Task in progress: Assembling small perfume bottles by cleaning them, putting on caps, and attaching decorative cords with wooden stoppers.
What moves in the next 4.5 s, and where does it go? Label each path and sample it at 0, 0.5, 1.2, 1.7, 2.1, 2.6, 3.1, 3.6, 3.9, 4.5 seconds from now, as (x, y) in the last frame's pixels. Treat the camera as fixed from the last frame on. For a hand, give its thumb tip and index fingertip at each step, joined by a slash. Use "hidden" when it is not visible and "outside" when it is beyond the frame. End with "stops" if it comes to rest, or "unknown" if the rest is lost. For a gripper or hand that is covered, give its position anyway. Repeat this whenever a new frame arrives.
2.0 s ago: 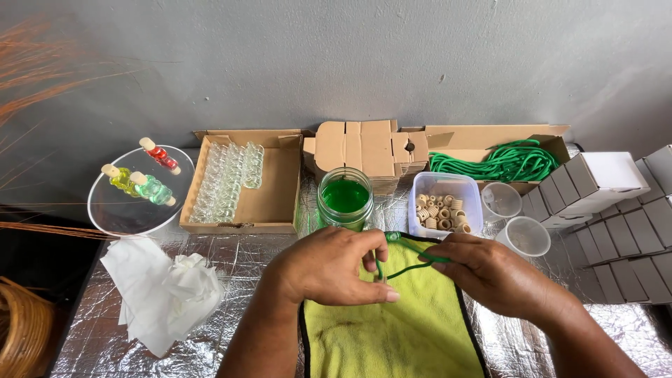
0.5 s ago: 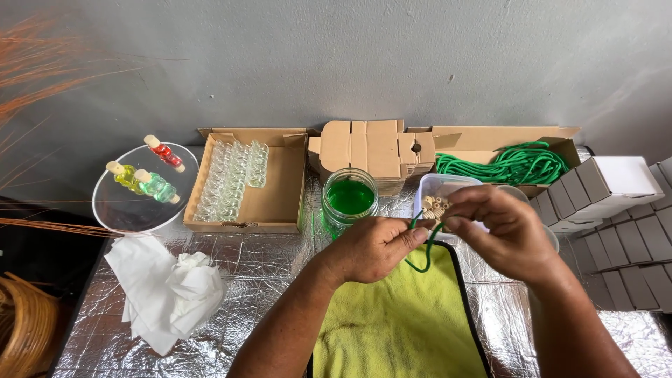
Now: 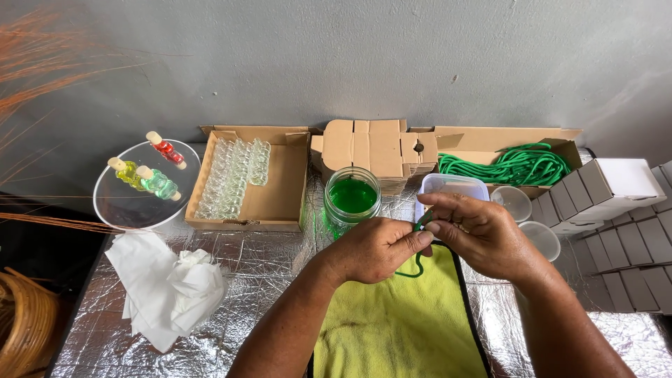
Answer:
green cord with wooden cap: (418, 247) (421, 243) (433, 224) (473, 201) (471, 195) (442, 231) (424, 249) (435, 205) (456, 237) (445, 241)
left hand: (431, 228)/(401, 262) (433, 231)/(400, 262) (436, 236)/(435, 257) (439, 248)/(450, 249) (441, 230)/(467, 236) (437, 222)/(456, 229) (424, 213)/(442, 222) (432, 224)/(445, 240) (446, 256)/(446, 275) (434, 245)/(410, 253)
right hand: (431, 229)/(419, 199) (436, 221)/(424, 206) (448, 184)/(447, 175) (538, 127)/(536, 120) (490, 185)/(489, 192) (440, 260)/(439, 259) (433, 328)/(415, 311) (419, 314)/(410, 303) (492, 237)/(469, 208) (453, 250)/(436, 231)

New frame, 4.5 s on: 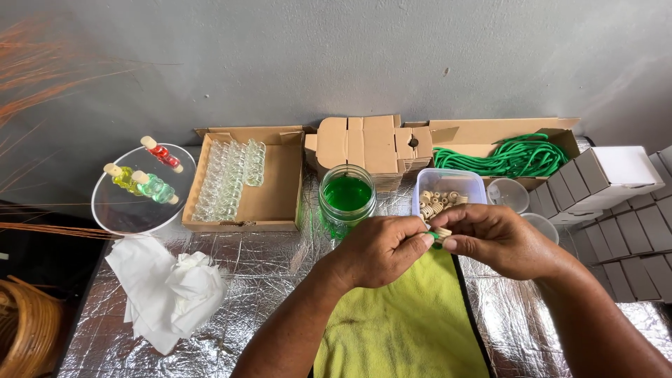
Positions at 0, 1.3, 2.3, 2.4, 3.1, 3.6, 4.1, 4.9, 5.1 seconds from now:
green cord with wooden cap: (439, 236) (442, 205) (439, 212) (439, 208) (361, 178) (416, 244) (383, 230) (454, 269) (435, 262)
left hand: (427, 241)/(404, 250) (418, 209)/(423, 223) (423, 235)/(399, 249) (424, 231)/(402, 247) (364, 198)/(387, 199) (389, 326)/(443, 263) (401, 298)/(396, 229) (412, 249)/(425, 217) (432, 246)/(451, 241)
right hand: (448, 245)/(430, 227) (452, 206)/(449, 189) (452, 215)/(443, 200) (453, 213)/(442, 193) (437, 254)/(430, 237) (483, 239)/(481, 226) (494, 225)/(495, 218) (450, 253)/(439, 242) (445, 238)/(427, 226)

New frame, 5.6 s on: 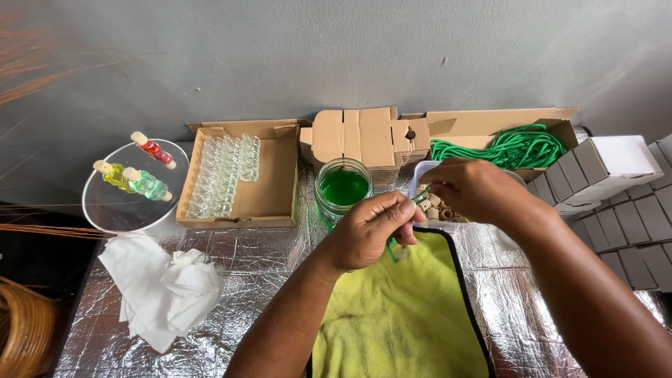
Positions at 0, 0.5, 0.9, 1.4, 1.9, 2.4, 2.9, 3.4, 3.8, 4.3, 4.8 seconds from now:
green cord with wooden cap: (398, 244) (410, 189) (408, 188) (395, 221) (403, 243) (405, 240) (419, 208) (420, 214) (427, 208) stops
small wooden bead: hidden hidden hidden hidden hidden (431, 201) (428, 204) (430, 211) (431, 215) (434, 208) (434, 204)
left hand: (409, 203)/(418, 223) (403, 194)/(418, 200) (401, 193)/(415, 199) (405, 192)/(417, 195) (420, 203)/(428, 210) (420, 208)/(427, 220) (421, 214)/(425, 226) (421, 218)/(426, 228) (419, 208)/(422, 218) stops
right hand: (430, 189)/(423, 181) (425, 200)/(422, 201) (422, 201)/(427, 202) (433, 190)/(431, 176) (424, 200)/(421, 191) (425, 197)/(423, 198) (425, 202)/(421, 201) (426, 209)/(419, 207) (437, 206)/(431, 195) (446, 208)/(437, 196) (439, 209)/(435, 194)

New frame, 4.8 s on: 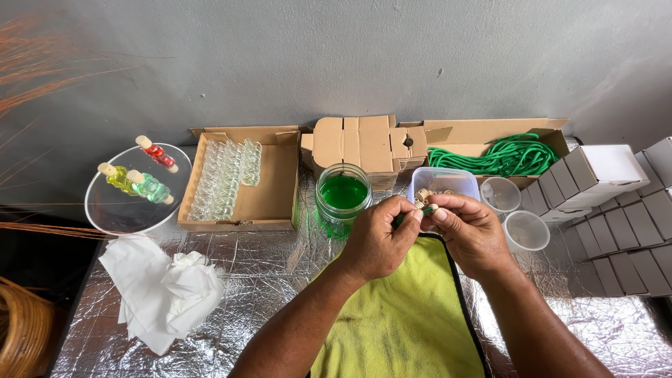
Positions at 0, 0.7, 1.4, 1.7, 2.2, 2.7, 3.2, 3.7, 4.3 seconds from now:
green cord with wooden cap: (422, 212) (402, 220) (402, 231) (402, 236) (403, 238) (415, 222) (428, 207) (440, 194) (454, 183)
small wooden bead: (433, 208) (431, 210) (430, 209) (423, 208) (423, 210) (423, 212) (426, 216) (428, 222) (431, 227)
left hand: (415, 212)/(417, 221) (418, 210)/(419, 218) (425, 209)/(423, 223) (417, 196)/(424, 218) (417, 198)/(422, 210) (421, 204)/(427, 212) (419, 211)/(431, 216) (421, 217)/(435, 225) (424, 224)/(438, 234)
right hand: (438, 212)/(433, 198) (432, 217)/(429, 202) (435, 207)/(425, 200) (426, 204)/(419, 202) (422, 196)/(417, 203) (448, 155)/(441, 161) (470, 124)/(464, 132) (494, 99)/(489, 111) (524, 74)/(519, 91)

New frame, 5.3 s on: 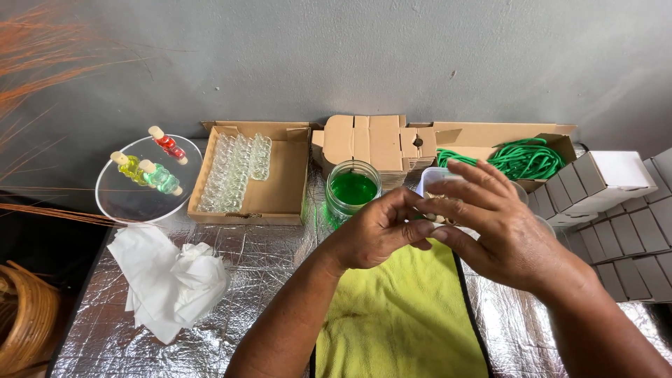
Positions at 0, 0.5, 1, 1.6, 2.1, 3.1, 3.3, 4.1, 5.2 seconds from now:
green cord with wooden cap: (436, 219) (430, 226) (429, 217) (441, 219) (449, 210) (446, 186) (447, 174) (439, 178) (443, 186)
small glass bottle of green perfume: hidden hidden hidden hidden (408, 229) (413, 210) (427, 197) (431, 194) (441, 200)
left hand: (427, 229)/(434, 214) (427, 241)/(429, 221) (423, 227)/(420, 200) (423, 214)/(427, 180) (417, 201)/(408, 173) (423, 218)/(417, 212) (436, 204)/(431, 199) (440, 191)/(441, 187) (448, 211)/(437, 207)
right hand: (436, 234)/(416, 200) (445, 231)/(434, 216) (442, 218)/(432, 207) (426, 220)/(425, 198) (440, 213)/(439, 193) (445, 189)/(439, 171) (453, 175)/(447, 159) (444, 180)/(439, 164) (448, 191)/(443, 175)

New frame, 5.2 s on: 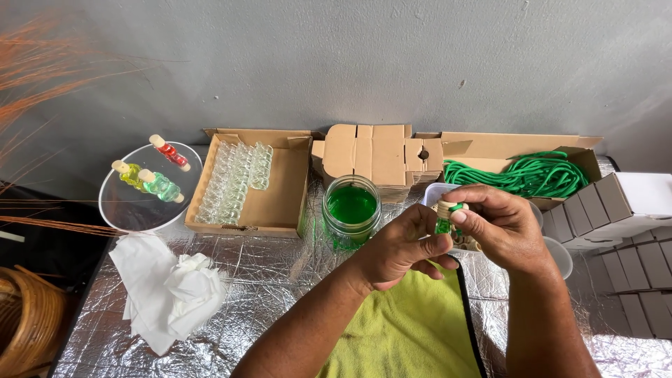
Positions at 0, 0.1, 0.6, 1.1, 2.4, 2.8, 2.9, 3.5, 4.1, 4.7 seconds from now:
green cord with wooden cap: (447, 209) (447, 208) (449, 202) (443, 207) (447, 204) (437, 212) (439, 212) (443, 209) (437, 212) (434, 212)
small glass bottle of green perfume: (443, 226) (441, 227) (442, 223) (434, 224) (438, 221) (425, 228) (427, 229) (434, 225) (423, 226) (418, 220)
left hand: (450, 238)/(440, 232) (452, 244)/(435, 230) (449, 238)/(426, 220) (450, 238)/(428, 225) (448, 237)/(428, 209) (451, 239)/(425, 227) (452, 241)/(425, 226) (450, 233)/(439, 215) (446, 235)/(420, 220) (436, 228)/(416, 208)
right hand: (452, 215)/(448, 197) (451, 216)/(448, 197) (453, 206)/(450, 189) (445, 210)/(444, 190) (448, 207)/(446, 189) (438, 216)/(435, 199) (438, 214)/(436, 199) (445, 212)/(444, 195) (437, 221)/(433, 195) (429, 223)/(430, 190)

